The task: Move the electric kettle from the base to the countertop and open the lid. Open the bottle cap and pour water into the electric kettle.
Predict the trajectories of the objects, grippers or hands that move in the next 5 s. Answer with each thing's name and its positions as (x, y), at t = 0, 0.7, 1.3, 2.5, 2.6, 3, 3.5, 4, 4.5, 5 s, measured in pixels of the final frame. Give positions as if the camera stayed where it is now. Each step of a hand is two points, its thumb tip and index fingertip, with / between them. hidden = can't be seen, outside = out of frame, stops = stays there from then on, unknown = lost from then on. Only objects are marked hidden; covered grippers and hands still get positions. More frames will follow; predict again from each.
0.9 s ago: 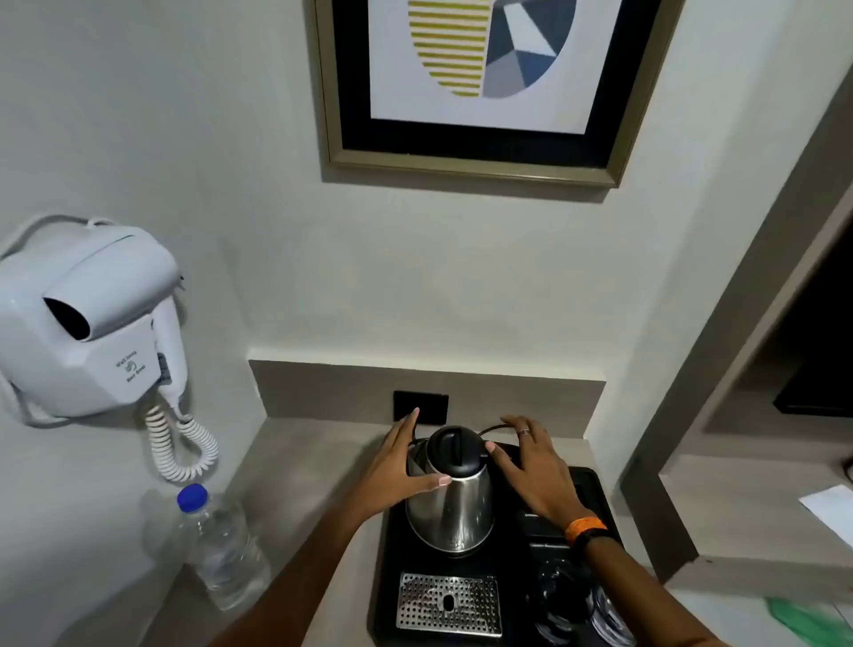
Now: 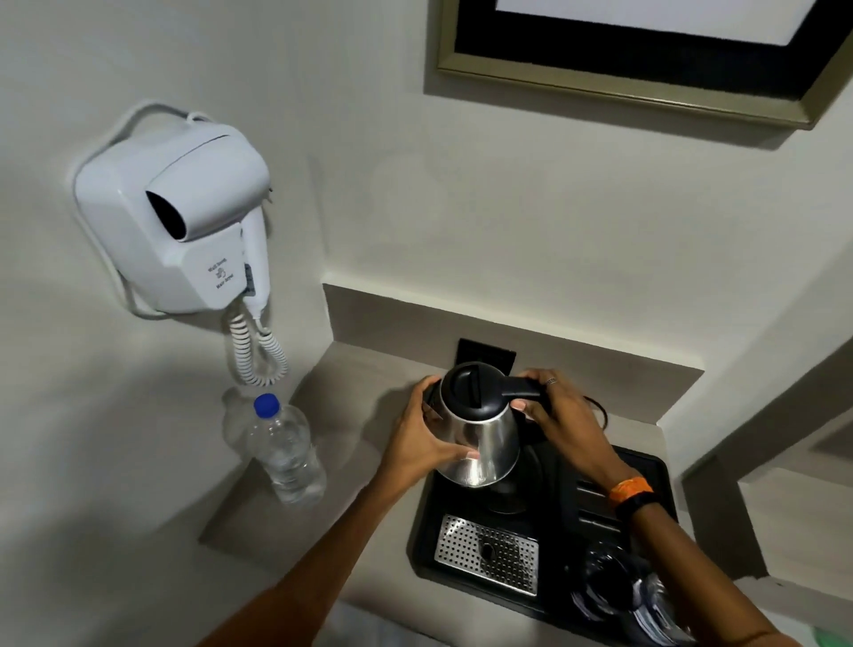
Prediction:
stainless steel electric kettle with black lid: (476, 424) (381, 409) (381, 419) (373, 424) stops
clear plastic water bottle: (287, 454) (287, 454) (287, 454) (288, 453) (288, 454) (297, 452) (302, 458) (296, 456) (295, 447) (319, 422)
blue bottle cap: (267, 406) (267, 406) (267, 406) (265, 405) (265, 406) (270, 405) (285, 410) (287, 406) (289, 402) (291, 398)
left hand: (474, 459)/(439, 380) (392, 439)/(346, 386) (394, 447)/(344, 398) (273, 397)/(268, 377) (272, 405)/(273, 386) (283, 405)/(250, 386) (306, 393)/(305, 396) (314, 423)/(275, 410) (327, 445)/(275, 414) (312, 455)/(317, 386)
right hand: (513, 402)/(512, 381) (417, 385)/(415, 368) (390, 380)/(397, 382) (415, 355)/(404, 372) (416, 355)/(406, 374) (417, 358)/(406, 374) (417, 359)/(405, 372) (418, 360)/(402, 369) stops

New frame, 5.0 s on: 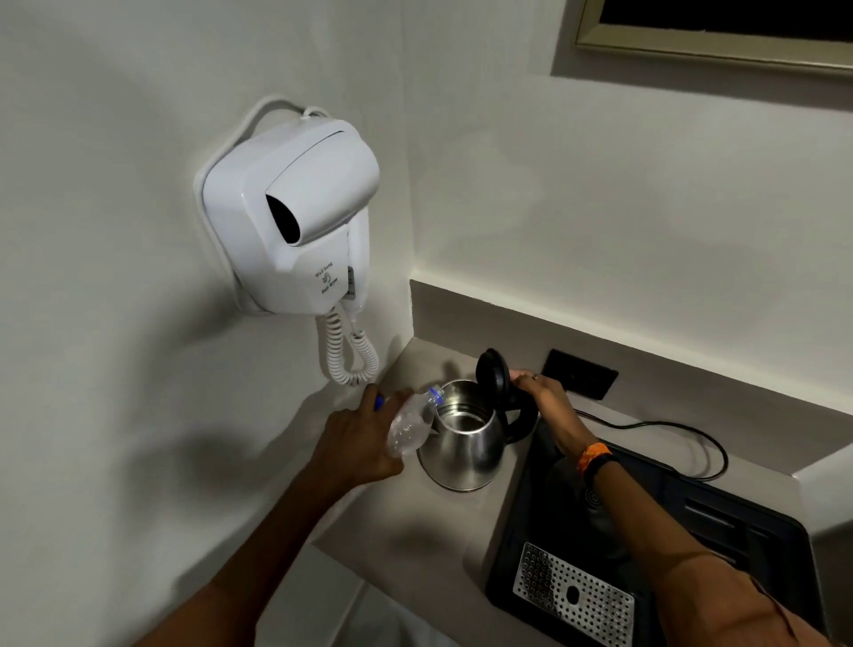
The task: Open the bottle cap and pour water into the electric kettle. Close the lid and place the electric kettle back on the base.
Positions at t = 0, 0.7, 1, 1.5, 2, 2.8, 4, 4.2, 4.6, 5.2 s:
stainless steel electric kettle with black lid: (461, 436) (465, 437) (464, 437) (464, 438) (460, 439) (458, 437) (459, 438) (456, 438) (464, 432) (542, 422)
clear plastic water bottle: (404, 428) (414, 429) (410, 433) (411, 429) (376, 442) (377, 455) (382, 469) (371, 469) stops
blue bottle cap: (378, 402) (397, 396) (389, 402) (383, 402) hidden hidden (363, 421) stops
left hand: (397, 464)/(405, 392) (396, 460)/(420, 389) (396, 471)/(413, 397) (401, 469)/(408, 393) (404, 448)/(362, 403) (405, 450)/(355, 419) (373, 416)/(356, 373) (380, 426)/(337, 374) (492, 462)/(421, 406) (567, 464)/(524, 370)
right hand: (513, 375)/(497, 377) (510, 381)/(493, 381) (509, 382)/(493, 384) (509, 383)/(492, 384) (486, 384)/(480, 385) (463, 403)/(474, 405) (461, 404)/(475, 379) (459, 404)/(473, 381) (532, 425)/(512, 394) (619, 430)/(624, 396)

